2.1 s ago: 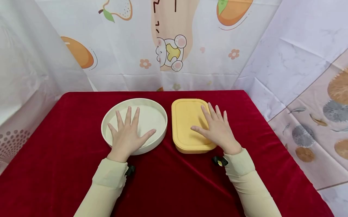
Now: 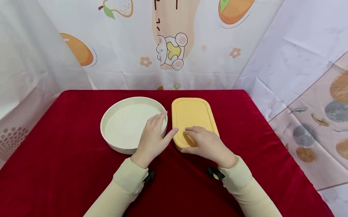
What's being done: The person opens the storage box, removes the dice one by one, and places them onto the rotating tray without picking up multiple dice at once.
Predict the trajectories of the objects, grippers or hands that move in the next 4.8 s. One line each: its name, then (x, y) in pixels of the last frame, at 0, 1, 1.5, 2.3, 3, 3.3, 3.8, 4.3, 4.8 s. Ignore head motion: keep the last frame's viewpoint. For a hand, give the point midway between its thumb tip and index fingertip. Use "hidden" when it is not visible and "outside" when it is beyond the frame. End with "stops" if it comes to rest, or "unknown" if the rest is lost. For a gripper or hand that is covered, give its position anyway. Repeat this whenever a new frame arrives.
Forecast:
yellow storage box lid: (194, 122) (194, 122) (194, 121) (194, 121) (195, 119) (197, 113) (207, 103) (219, 104) (231, 107)
left hand: (170, 121) (174, 129) (172, 131) (171, 131) (174, 132) stops
right hand: (182, 143) (183, 147) (184, 147) (182, 145) (182, 135) (190, 127) (213, 114) (236, 107) (257, 109)

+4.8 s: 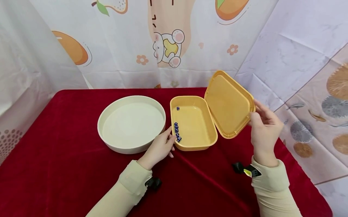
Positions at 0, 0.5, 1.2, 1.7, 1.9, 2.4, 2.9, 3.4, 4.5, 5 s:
yellow storage box lid: (229, 104) (236, 107) (236, 114) (235, 118) (235, 119) (234, 120) (233, 121) (231, 122) stops
right hand: (256, 106) (268, 111) (265, 122) (263, 126) (262, 128) (258, 130) (256, 134) (254, 136) (253, 138) (255, 135)

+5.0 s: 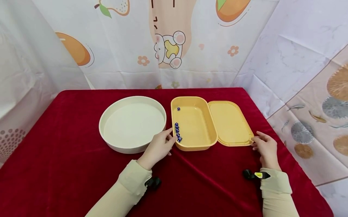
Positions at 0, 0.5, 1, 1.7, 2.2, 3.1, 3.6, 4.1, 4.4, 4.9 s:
left hand: (174, 133) (172, 128) (165, 121) (151, 121) (134, 121) (114, 121) (107, 122) (106, 126) stops
right hand: (255, 136) (249, 129) (239, 118) (222, 104) (210, 97) (193, 93) (186, 91) (182, 91) (181, 94) (179, 99)

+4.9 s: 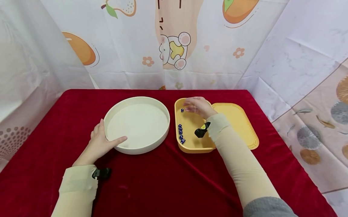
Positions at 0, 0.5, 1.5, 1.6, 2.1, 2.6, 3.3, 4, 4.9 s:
small blue die: (182, 110) (182, 110) (182, 111) (181, 111) (181, 110) (181, 110) (182, 107) (180, 97) (158, 101)
right hand: (183, 100) (181, 103) (179, 109) (179, 110) (179, 111) (180, 112) (180, 108) (178, 99) (155, 103)

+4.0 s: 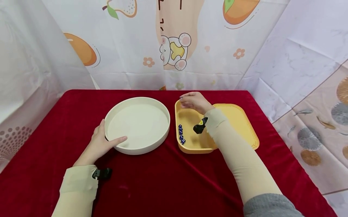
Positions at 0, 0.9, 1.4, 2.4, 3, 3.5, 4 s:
small blue die: (181, 97) (158, 102) (150, 111) (144, 122) (144, 125) (143, 126) (144, 129)
right hand: (178, 99) (156, 103) (148, 114) (141, 124) (141, 128) (141, 129) (140, 124)

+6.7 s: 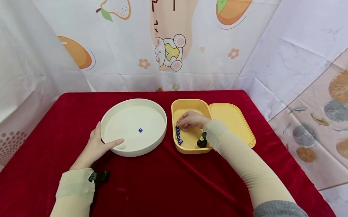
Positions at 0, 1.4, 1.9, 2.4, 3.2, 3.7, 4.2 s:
small blue die: (177, 127) (177, 129) (177, 126) (176, 121) (176, 113) (168, 109) (158, 110)
right hand: (176, 125) (174, 129) (175, 127) (175, 123) (174, 115) (167, 110) (156, 111)

